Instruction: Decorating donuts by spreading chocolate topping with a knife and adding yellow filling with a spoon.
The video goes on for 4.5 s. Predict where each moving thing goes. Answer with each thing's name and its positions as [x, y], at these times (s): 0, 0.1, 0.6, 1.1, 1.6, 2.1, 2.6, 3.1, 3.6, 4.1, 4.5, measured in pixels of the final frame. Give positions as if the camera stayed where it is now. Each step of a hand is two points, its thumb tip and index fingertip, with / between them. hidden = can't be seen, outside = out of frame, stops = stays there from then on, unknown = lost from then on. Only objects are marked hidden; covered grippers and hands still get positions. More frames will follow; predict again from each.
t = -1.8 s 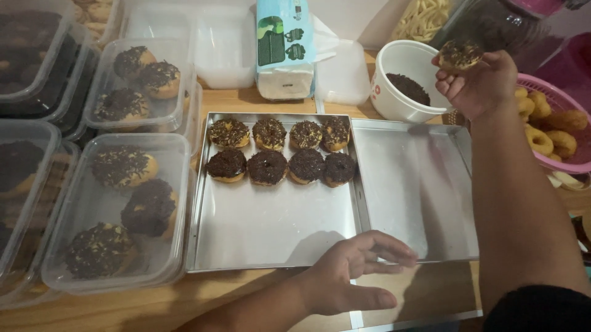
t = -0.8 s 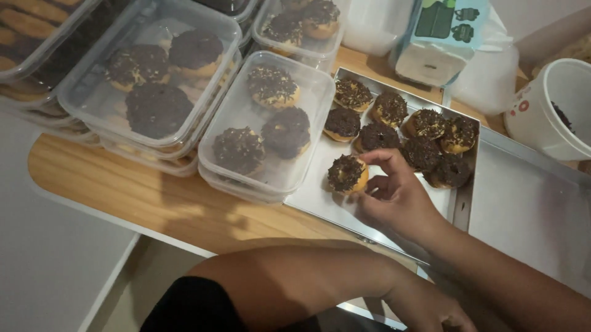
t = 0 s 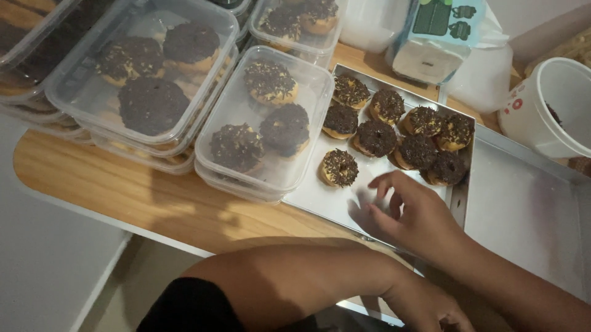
left hand: [424, 319]/[440, 327] outside outside outside outside outside [511, 319]/[504, 328] [522, 289]/[530, 235] [514, 306]/[530, 251] [500, 328]/[500, 280] [522, 331]/[534, 265]
right hand: [370, 208]/[380, 196] [369, 211]/[377, 207] [350, 204]/[350, 203] [583, 168]/[582, 169] outside outside outside [589, 285]/outside [515, 295]/[584, 314] [546, 317]/[535, 286] [555, 314]/[517, 301]

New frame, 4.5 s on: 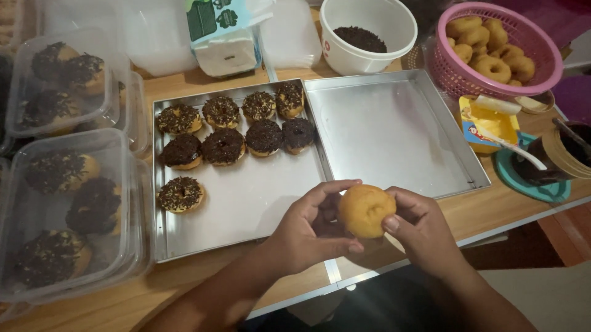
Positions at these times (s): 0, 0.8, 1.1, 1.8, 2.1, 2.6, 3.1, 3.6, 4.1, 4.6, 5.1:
golden donut without sprinkles: [367, 211] [344, 196] [345, 197] [348, 199] [348, 198] [349, 198] [349, 199] [347, 199] [348, 199] [345, 196] [351, 200]
white plastic spoon: [511, 148] [514, 148] [506, 145] [516, 140] [515, 126] [502, 123] [497, 127] [506, 139] [520, 135] [519, 138] [497, 170]
left hand: [361, 250]/[358, 186] [343, 222]/[341, 182] [344, 224]/[342, 184] [345, 225]/[343, 184] [346, 225]/[343, 184] [347, 225]/[344, 184] [345, 226]/[344, 185] [345, 225]/[342, 185] [345, 225]/[341, 183] [343, 220]/[343, 181] [348, 226]/[345, 185]
right hand: [384, 217]/[373, 218] [522, 165]/[529, 148] [517, 156]/[523, 156] [510, 139]/[524, 144] [529, 139]/[527, 144] [514, 143]/[509, 128] [515, 145]/[505, 131] [528, 148]/[524, 157] [537, 146]/[533, 160] [541, 153]/[544, 162] [514, 191]/[500, 181]

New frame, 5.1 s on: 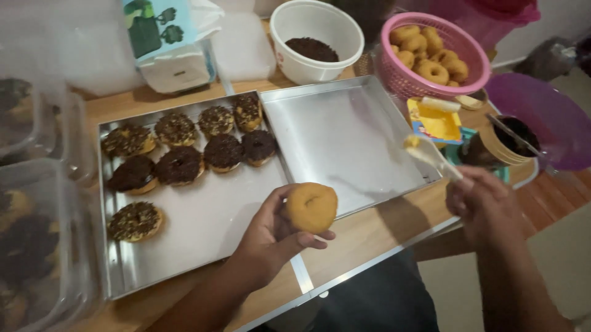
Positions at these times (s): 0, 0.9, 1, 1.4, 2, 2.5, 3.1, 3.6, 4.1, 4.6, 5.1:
golden donut without sprinkles: [311, 207] [309, 209] [308, 208] [305, 207] [300, 197] [284, 183] [272, 181] [253, 169] [244, 167] [243, 167] [240, 163]
white plastic spoon: [441, 164] [351, 218] [352, 220] [398, 213] [369, 159] [337, 136] [340, 124] [306, 140] [300, 151] [300, 149] [311, 140]
left hand: [311, 234]/[305, 192] [311, 241]/[308, 191] [308, 239]/[305, 192] [305, 240]/[302, 187] [311, 228]/[289, 176] [297, 211]/[275, 164] [291, 209]/[258, 165] [273, 191]/[239, 160] [263, 184]/[230, 162] [264, 184]/[228, 162] [260, 181]/[224, 158]
right hand: [459, 182]/[447, 174] [376, 223]/[366, 220] [375, 224]/[366, 222] [417, 231]/[413, 222] [389, 126]/[394, 128] [352, 100]/[354, 106] [363, 92]/[353, 93] [341, 129]/[331, 135] [335, 142]/[325, 147] [331, 137]/[323, 144] [348, 139]/[342, 138]

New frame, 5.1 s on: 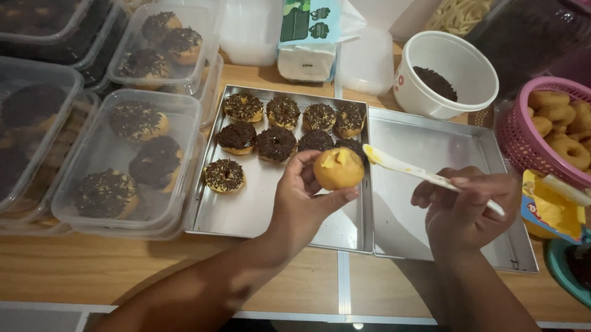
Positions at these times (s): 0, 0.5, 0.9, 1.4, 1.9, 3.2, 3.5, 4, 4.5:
golden donut without sprinkles: [339, 169] [351, 175] [355, 175] [354, 173] [353, 171] [353, 177] [354, 176] [346, 169] [351, 175]
white plastic spoon: [427, 175] [416, 179] [411, 179] [414, 174] [421, 170] [420, 175] [419, 175] [422, 190] [425, 185]
left hand: [354, 193]/[324, 158] [361, 204]/[340, 157] [362, 205]/[345, 152] [361, 203]/[344, 150] [359, 202]/[343, 149] [361, 204]/[345, 153] [362, 204]/[344, 156] [355, 199]/[337, 155] [361, 204]/[343, 156]
right hand: [477, 191]/[461, 187] [469, 185]/[450, 185] [457, 190]/[443, 189] [462, 182]/[453, 186] [468, 171]/[455, 178] [472, 170]/[454, 180] [468, 170]/[452, 179] [470, 188]/[461, 196] [474, 184]/[462, 192]

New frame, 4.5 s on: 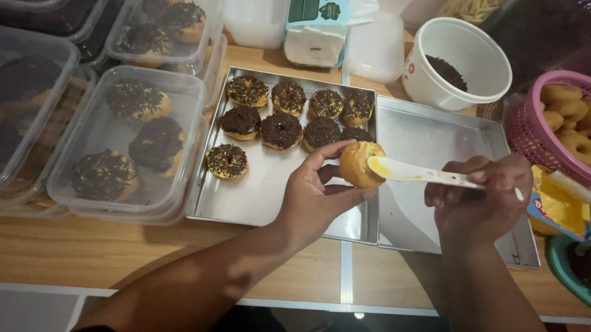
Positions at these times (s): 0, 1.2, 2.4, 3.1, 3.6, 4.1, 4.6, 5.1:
white plastic spoon: [439, 177] [425, 176] [434, 174] [456, 160] [447, 171] [512, 133] outside [586, 217]
left hand: [372, 194]/[353, 145] [366, 190]/[346, 145] [368, 190]/[352, 134] [366, 191]/[356, 137] [373, 202]/[366, 145] stops
right hand: [492, 177]/[477, 185] [483, 180]/[468, 187] [466, 174]/[487, 167] [484, 161]/[504, 159] [479, 166]/[494, 162] [549, 158]/[554, 149] outside [586, 234]/[588, 218]

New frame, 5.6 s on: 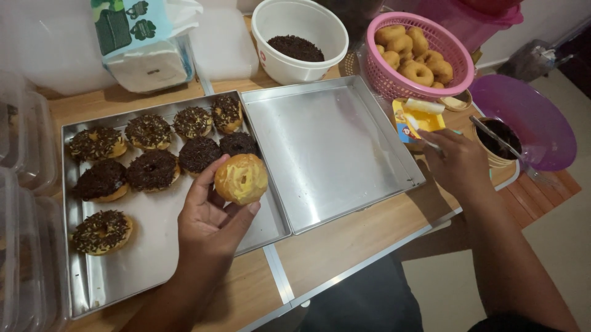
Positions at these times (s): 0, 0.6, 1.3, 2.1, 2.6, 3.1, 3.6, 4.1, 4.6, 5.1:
golden donut without sprinkles: [241, 179] [243, 180] [242, 179] [241, 178] [246, 182] [265, 202] [271, 211] [272, 211] [270, 217] [243, 193]
white plastic spoon: [423, 137] [431, 127] [450, 130] [442, 136] [468, 134] [364, 208] [313, 216] [321, 222] [324, 229] [383, 153]
left hand: [256, 207]/[227, 159] [256, 207]/[229, 159] [255, 207]/[227, 158] [254, 205]/[227, 159] [259, 211]/[232, 162] [280, 236]/[254, 185] [282, 246]/[257, 201] [276, 245]/[259, 202] [263, 253]/[267, 207] [264, 223]/[221, 182]
right hand: [431, 142]/[421, 131] [441, 138]/[431, 128] [458, 138]/[449, 126] [450, 139]/[441, 136] [493, 136]/[474, 137] [379, 232]/[380, 206] [334, 235]/[331, 225] [338, 237]/[329, 229] [333, 240]/[329, 235] [396, 176]/[395, 174]

